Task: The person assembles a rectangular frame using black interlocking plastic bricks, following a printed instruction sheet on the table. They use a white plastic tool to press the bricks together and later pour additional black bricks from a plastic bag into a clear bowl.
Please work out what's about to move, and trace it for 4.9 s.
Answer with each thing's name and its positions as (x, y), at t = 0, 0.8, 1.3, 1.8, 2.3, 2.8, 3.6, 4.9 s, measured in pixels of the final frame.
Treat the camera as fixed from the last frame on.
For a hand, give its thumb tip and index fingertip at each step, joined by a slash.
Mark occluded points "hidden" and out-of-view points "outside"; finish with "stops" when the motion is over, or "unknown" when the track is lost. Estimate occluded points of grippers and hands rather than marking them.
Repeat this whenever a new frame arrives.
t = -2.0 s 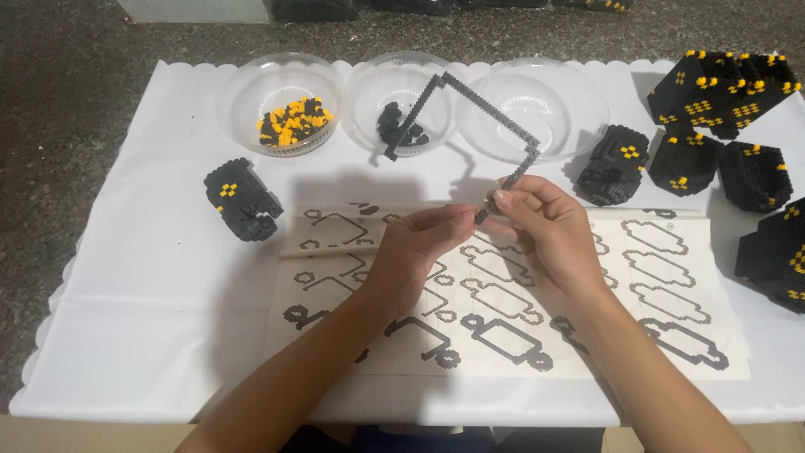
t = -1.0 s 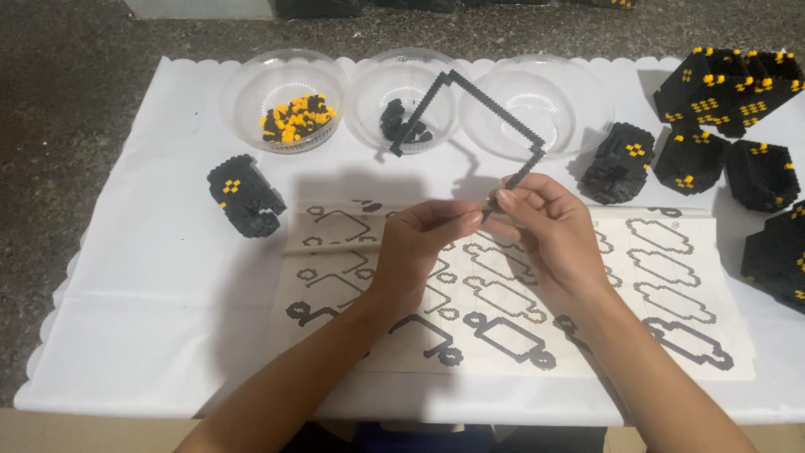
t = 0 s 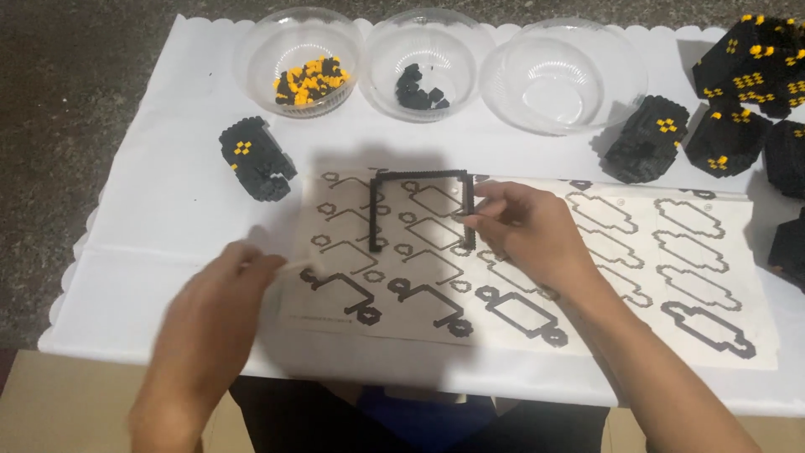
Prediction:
left hand: (275, 275)/(275, 273) (419, 271)/(438, 243) (417, 273)/(439, 242) (417, 278)/(441, 242) (413, 286)/(443, 241) (404, 286)/(439, 236) (405, 287)/(438, 237) (405, 290)/(445, 239)

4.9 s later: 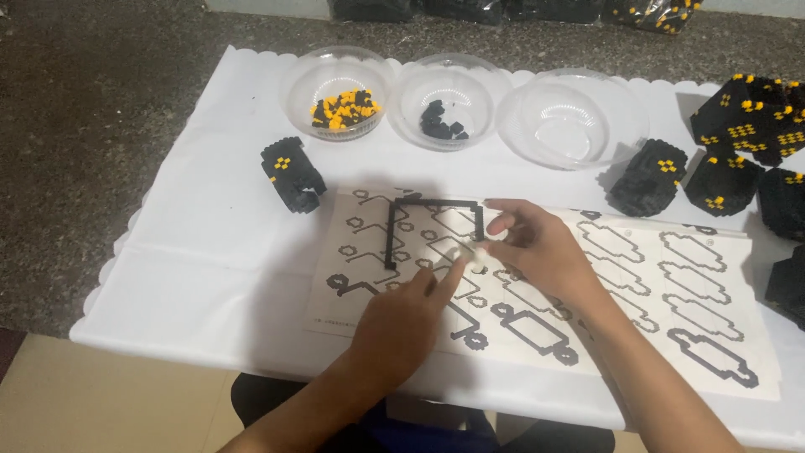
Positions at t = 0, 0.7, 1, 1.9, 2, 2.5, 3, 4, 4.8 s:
black U-shaped brick frame: (436, 203) (463, 203) (470, 201) (481, 221) (483, 228) (476, 232) (477, 231) (479, 239) (479, 242)
small white plastic mallet: (468, 257) (404, 217) (382, 218) (463, 227) (469, 227) (522, 261) (520, 263) (435, 177) (459, 201)
left hand: (423, 303)/(464, 257) (377, 258)/(391, 221) (359, 238)/(364, 217) (427, 255)/(439, 230) (430, 259)/(446, 234) (472, 280)/(506, 251) (477, 288)/(509, 256) (404, 181)/(417, 173) (426, 206)/(446, 194)
right hand: (483, 248)/(483, 209) (508, 239)/(509, 204) (517, 238)/(524, 205) (535, 242)/(532, 221) (533, 244)/(528, 221) (530, 243)/(518, 234) (527, 241)/(516, 232) (518, 254)/(519, 234) (519, 254)/(518, 238)

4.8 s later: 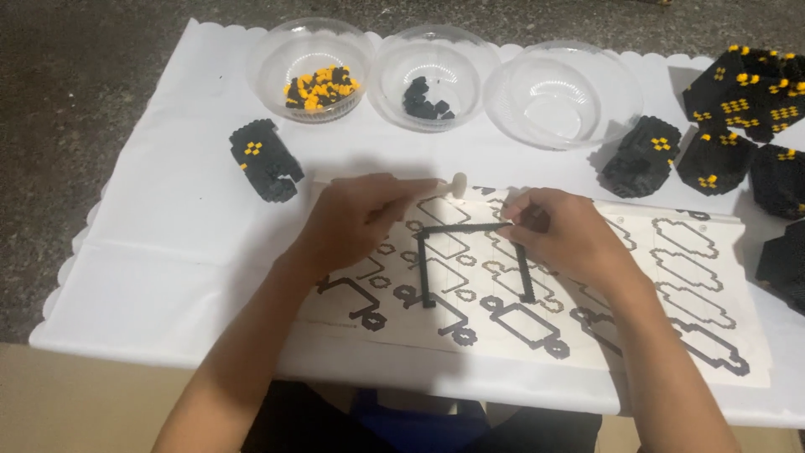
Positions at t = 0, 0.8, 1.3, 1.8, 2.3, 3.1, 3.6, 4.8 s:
black U-shaped brick frame: (468, 228) (468, 228) (471, 227) (482, 217) (482, 216) (516, 255) (491, 228) (520, 259)
small white plastic mallet: (447, 186) (418, 194) (416, 227) (428, 233) (427, 269) (515, 230) (527, 246) (529, 230)
left hand: (410, 192)/(432, 179) (388, 199)/(398, 190) (396, 218)/(405, 211) (406, 231)/(417, 223) (416, 258)/(424, 251) (475, 233)/(499, 224) (484, 245)/(517, 234) (480, 236)/(509, 231)
right hand: (510, 240)/(508, 223) (508, 240)/(508, 224) (513, 237)/(509, 223) (524, 227)/(521, 211) (523, 226)/(521, 209) (521, 205)/(514, 211) (521, 206)/(512, 212) (508, 236)/(505, 218)

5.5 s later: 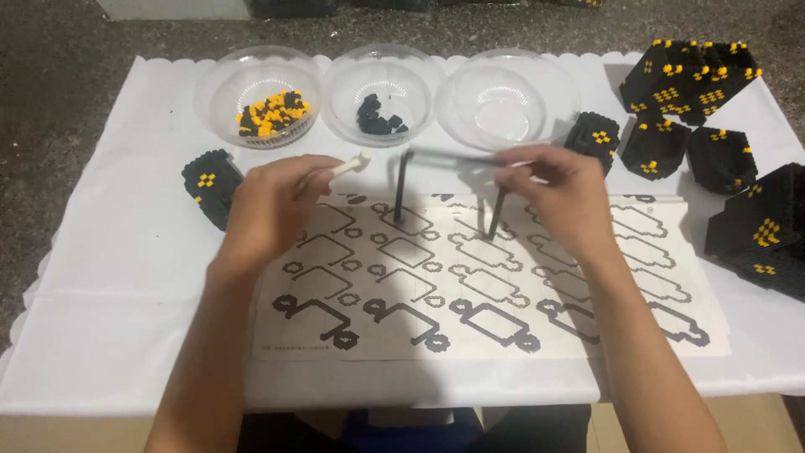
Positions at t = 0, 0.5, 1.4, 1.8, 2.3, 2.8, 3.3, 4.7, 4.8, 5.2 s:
black U-shaped brick frame: (452, 159) (478, 129) (451, 176) (445, 185) (440, 188) (443, 192) (434, 203) (422, 230) stops
small white plastic mallet: (345, 167) (282, 253) (227, 263) (200, 247) stops
left hand: (326, 170)/(342, 165) (277, 260)/(290, 253) (204, 260)/(212, 245) (160, 196)/(160, 182) (163, 127)/(166, 113) (289, 148)/(291, 140) (396, 225)/(400, 196) (387, 232)/(399, 211) (388, 233)/(399, 207) (430, 56)/outside
right hand: (503, 179)/(497, 161) (528, 148)/(533, 134) (500, 178)/(498, 159) (491, 187)/(488, 170) (490, 193)/(482, 181) (484, 200)/(482, 187) (476, 202)/(469, 194) (413, 166)/(417, 191) (418, 168)/(413, 182) (415, 171)/(414, 181)

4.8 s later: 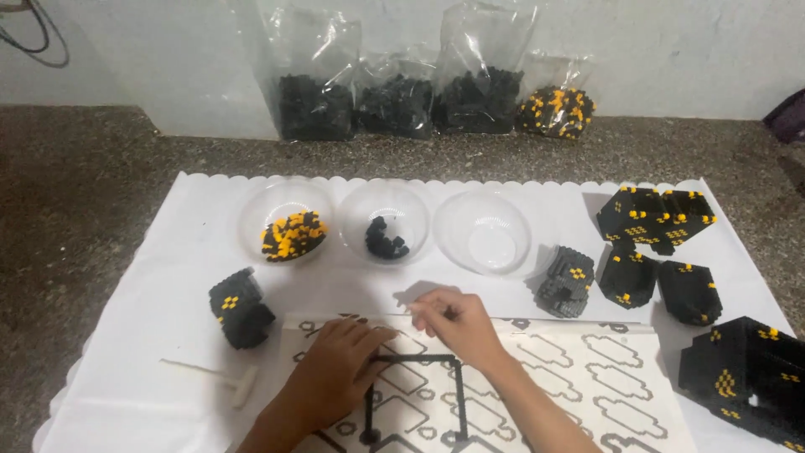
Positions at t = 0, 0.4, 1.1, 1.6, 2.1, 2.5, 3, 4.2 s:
tall clear plastic bag of black bricks: (479, 83) (479, 83) (483, 93) (502, 98) (519, 180) (438, 134) (440, 180) (434, 170)
left hand: (384, 365)/(395, 339) (426, 216)/(422, 169) (488, 114)/(438, 97) (501, 136)/(453, 104) (502, 239)/(462, 199) (431, 168)/(410, 116) (438, 192)/(425, 151) (434, 162)/(434, 116)
right hand: (412, 307)/(408, 318) (410, 307)/(409, 314) (418, 314)/(422, 320) (455, 265)/(434, 264) (574, 257)/(548, 226) (631, 179)/(590, 159) (549, 201)/(538, 186) (525, 223)/(516, 219)

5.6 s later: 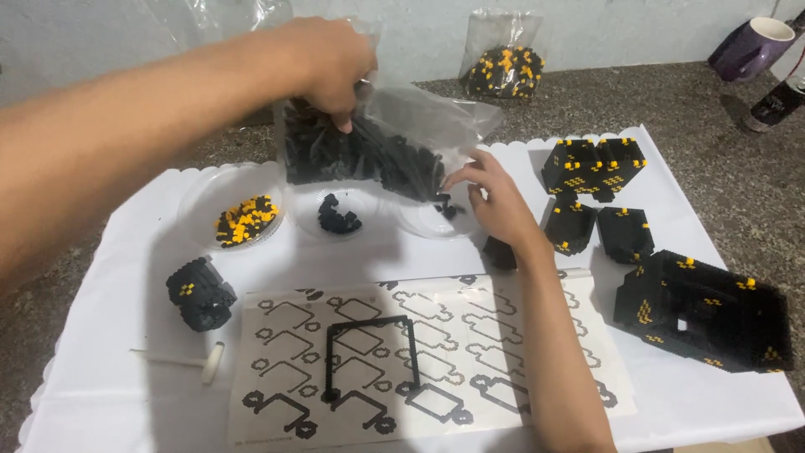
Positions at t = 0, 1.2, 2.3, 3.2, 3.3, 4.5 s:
left hand: (346, 131)/(351, 97) (339, 132)/(334, 101) (340, 134)/(336, 112) (340, 135)/(339, 119) (342, 132)/(338, 115) (347, 130)/(348, 112)
right hand: (484, 197)/(445, 189) (478, 189)/(440, 174) (492, 201)/(444, 188) (494, 205)/(444, 196) (494, 203)/(441, 194) (487, 196)/(442, 172)

